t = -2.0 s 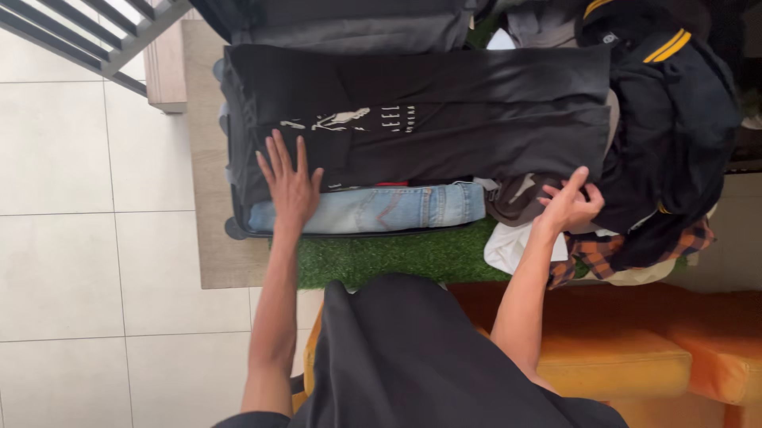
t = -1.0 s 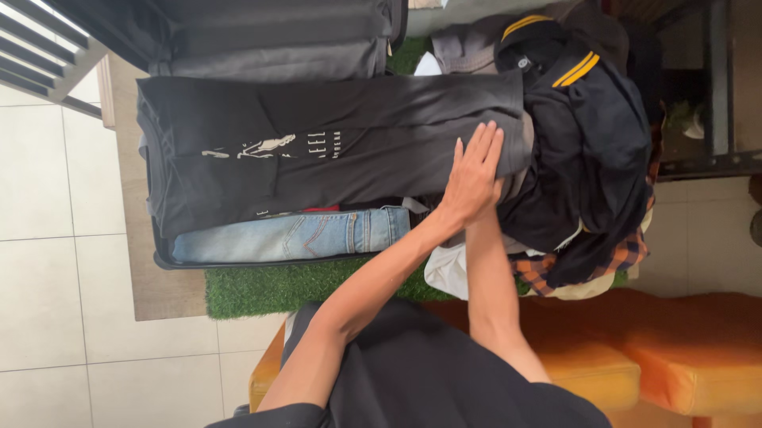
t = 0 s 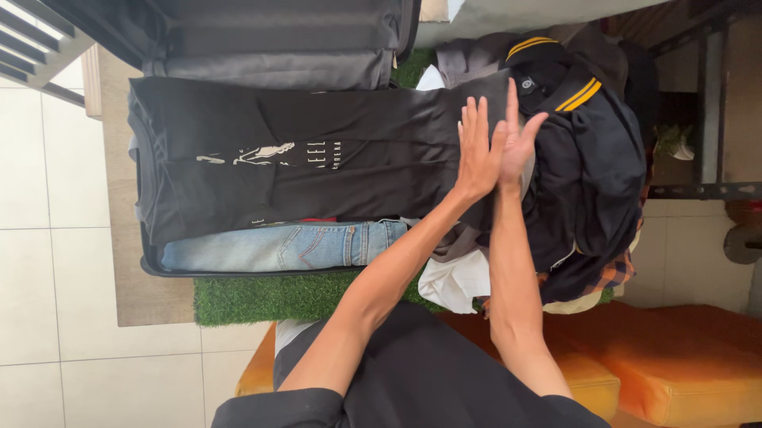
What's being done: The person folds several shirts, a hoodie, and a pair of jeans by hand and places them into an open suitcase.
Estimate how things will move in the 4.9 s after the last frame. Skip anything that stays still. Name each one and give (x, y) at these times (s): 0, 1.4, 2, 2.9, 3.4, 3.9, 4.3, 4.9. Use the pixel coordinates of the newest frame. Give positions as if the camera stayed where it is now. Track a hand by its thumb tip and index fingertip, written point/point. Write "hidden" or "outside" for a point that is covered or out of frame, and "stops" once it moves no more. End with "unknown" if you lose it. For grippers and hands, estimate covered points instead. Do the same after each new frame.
black T-shirt with white print: (327, 152) (296, 155) (296, 158) (291, 156) (291, 155) (295, 156) (301, 156) (287, 157)
left hand: (502, 129)/(480, 101) (417, 196)/(393, 195) (427, 158)/(424, 148) (438, 146)/(421, 135) (408, 194)/(399, 196) (451, 218)/(443, 199) (447, 205)/(440, 207) (419, 208)/(412, 201)
right hand: (547, 117)/(506, 87) (436, 217)/(440, 199) (458, 196)/(462, 187) (440, 194)/(450, 198) (441, 195)/(450, 201) (449, 194)/(451, 194) (467, 100)/(473, 110) (416, 80)/(428, 79)

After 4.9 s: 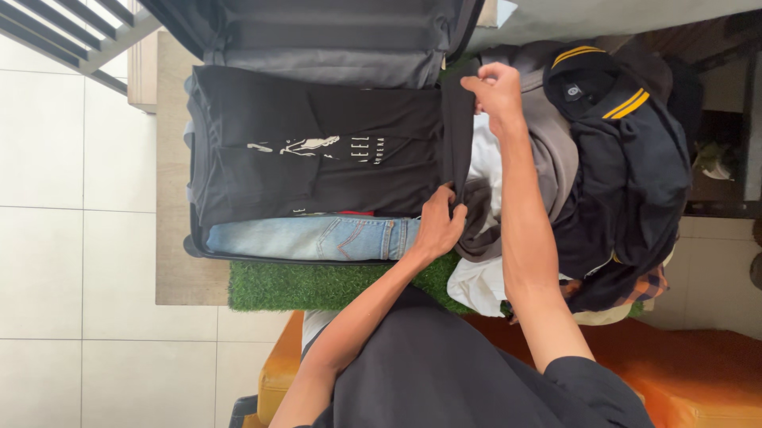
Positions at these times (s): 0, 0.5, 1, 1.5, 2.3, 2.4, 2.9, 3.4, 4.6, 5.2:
black T-shirt with white print: (333, 149) (329, 146) (326, 146) (318, 149) (316, 146) (314, 144) (314, 145) (314, 142) (307, 146) (308, 148)
left hand: (459, 206)/(451, 198) (451, 188)/(442, 181) (460, 193)/(459, 185) (423, 195)/(425, 185) (403, 186)/(391, 165) (402, 175)/(394, 151) (396, 100)/(387, 78) (405, 107)/(386, 83) (436, 123)/(427, 123) (428, 129)/(417, 127)
right hand: (464, 81)/(476, 80) (473, 67)/(477, 58) (477, 79)/(484, 64) (411, 84)/(411, 76) (459, 108)/(466, 112) (454, 127)/(461, 131) (417, 193)/(437, 194) (424, 216)/(444, 208) (414, 200)/(428, 202) (407, 199)/(424, 184)

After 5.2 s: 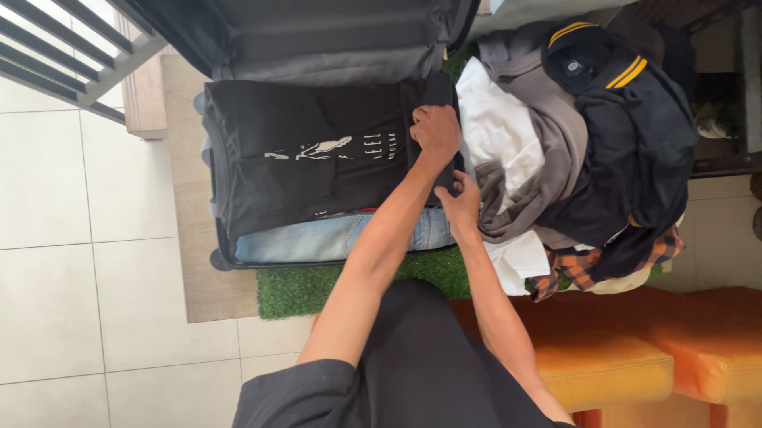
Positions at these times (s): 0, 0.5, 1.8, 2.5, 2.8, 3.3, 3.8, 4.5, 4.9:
left hand: (448, 117)/(436, 117) (403, 103)/(407, 107) (390, 191)/(373, 152) (365, 208)/(374, 188) (356, 113)/(354, 96) (364, 90)/(361, 81) (364, 79)/(363, 76) (372, 210)/(376, 187) (385, 196)/(371, 196)
right hand: (436, 188)/(450, 171) (410, 188)/(421, 165) (405, 191)/(406, 189) (401, 189)/(410, 190) (399, 149)/(414, 142) (405, 143)/(413, 142) (399, 182)/(406, 177) (397, 185)/(409, 159) (404, 159)/(411, 158)

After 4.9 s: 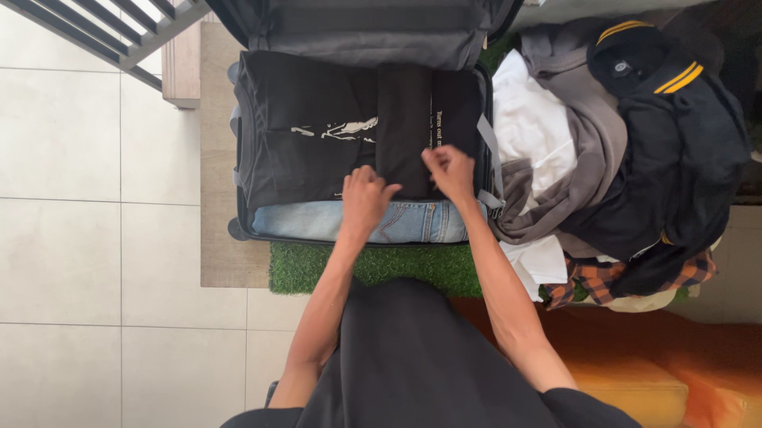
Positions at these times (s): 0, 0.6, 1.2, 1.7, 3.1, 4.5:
black T-shirt with white print: (342, 131) (341, 132) (325, 131) (318, 133) (319, 133) (394, 144)
left hand: (399, 188)/(385, 186) (424, 184)/(413, 182) (390, 174)/(376, 166) (350, 181)/(347, 166) (351, 137)/(340, 106) (438, 203)/(436, 157)
right hand: (423, 153)/(430, 152) (412, 87)/(424, 90) (373, 70)/(386, 74) (335, 74)/(350, 80) (369, 209)/(368, 205) (440, 105)/(445, 104)

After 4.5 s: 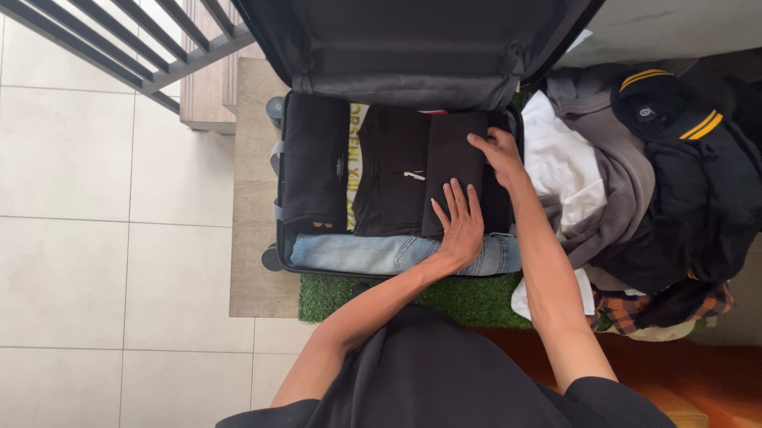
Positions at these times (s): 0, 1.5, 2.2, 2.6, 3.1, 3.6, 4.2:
black T-shirt with white print: (423, 174) (402, 173) (389, 162) (349, 162) (364, 170) (377, 151) (360, 161)
left hand: (466, 231)/(465, 188) (394, 221)/(378, 202) (412, 217)/(374, 183) (353, 199)/(333, 187) (362, 223)/(356, 186) (359, 168)/(337, 135) (350, 122)/(362, 102)
right hand: (469, 137)/(472, 136) (402, 120)/(410, 108) (385, 126)/(409, 111) (373, 112)/(379, 115) (368, 115)/(365, 124) (384, 106)/(380, 103) (394, 169)/(409, 156)

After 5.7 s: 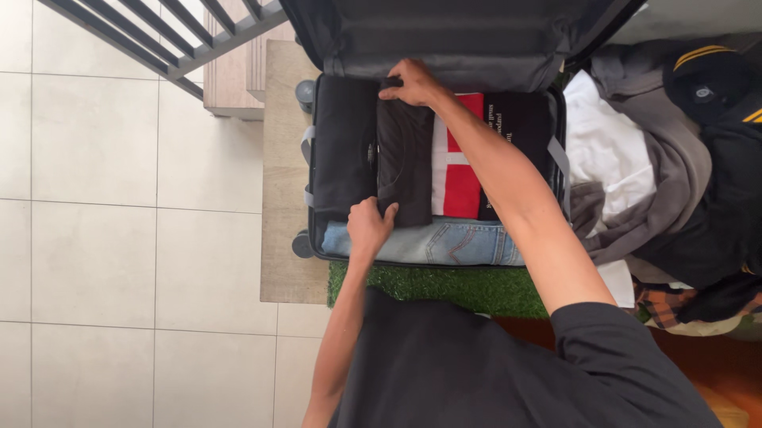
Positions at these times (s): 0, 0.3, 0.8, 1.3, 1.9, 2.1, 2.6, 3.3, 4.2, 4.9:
left hand: (397, 208)/(380, 211) (400, 210)/(379, 220) (399, 165)/(380, 137) (395, 91)/(394, 76) (388, 87)/(390, 86) (386, 86)/(388, 87) (403, 98)/(388, 76) (369, 160)/(344, 131) (390, 206)/(382, 182) (356, 147)/(338, 115)
right hand: (381, 99)/(390, 80) (379, 97)/(396, 78) (425, 99)/(436, 92) (429, 99)/(430, 90) (429, 89)/(427, 90) (428, 91)/(428, 95) (407, 153)/(444, 122) (392, 176)/(417, 131) (390, 108)/(386, 103) (393, 154)/(411, 126)

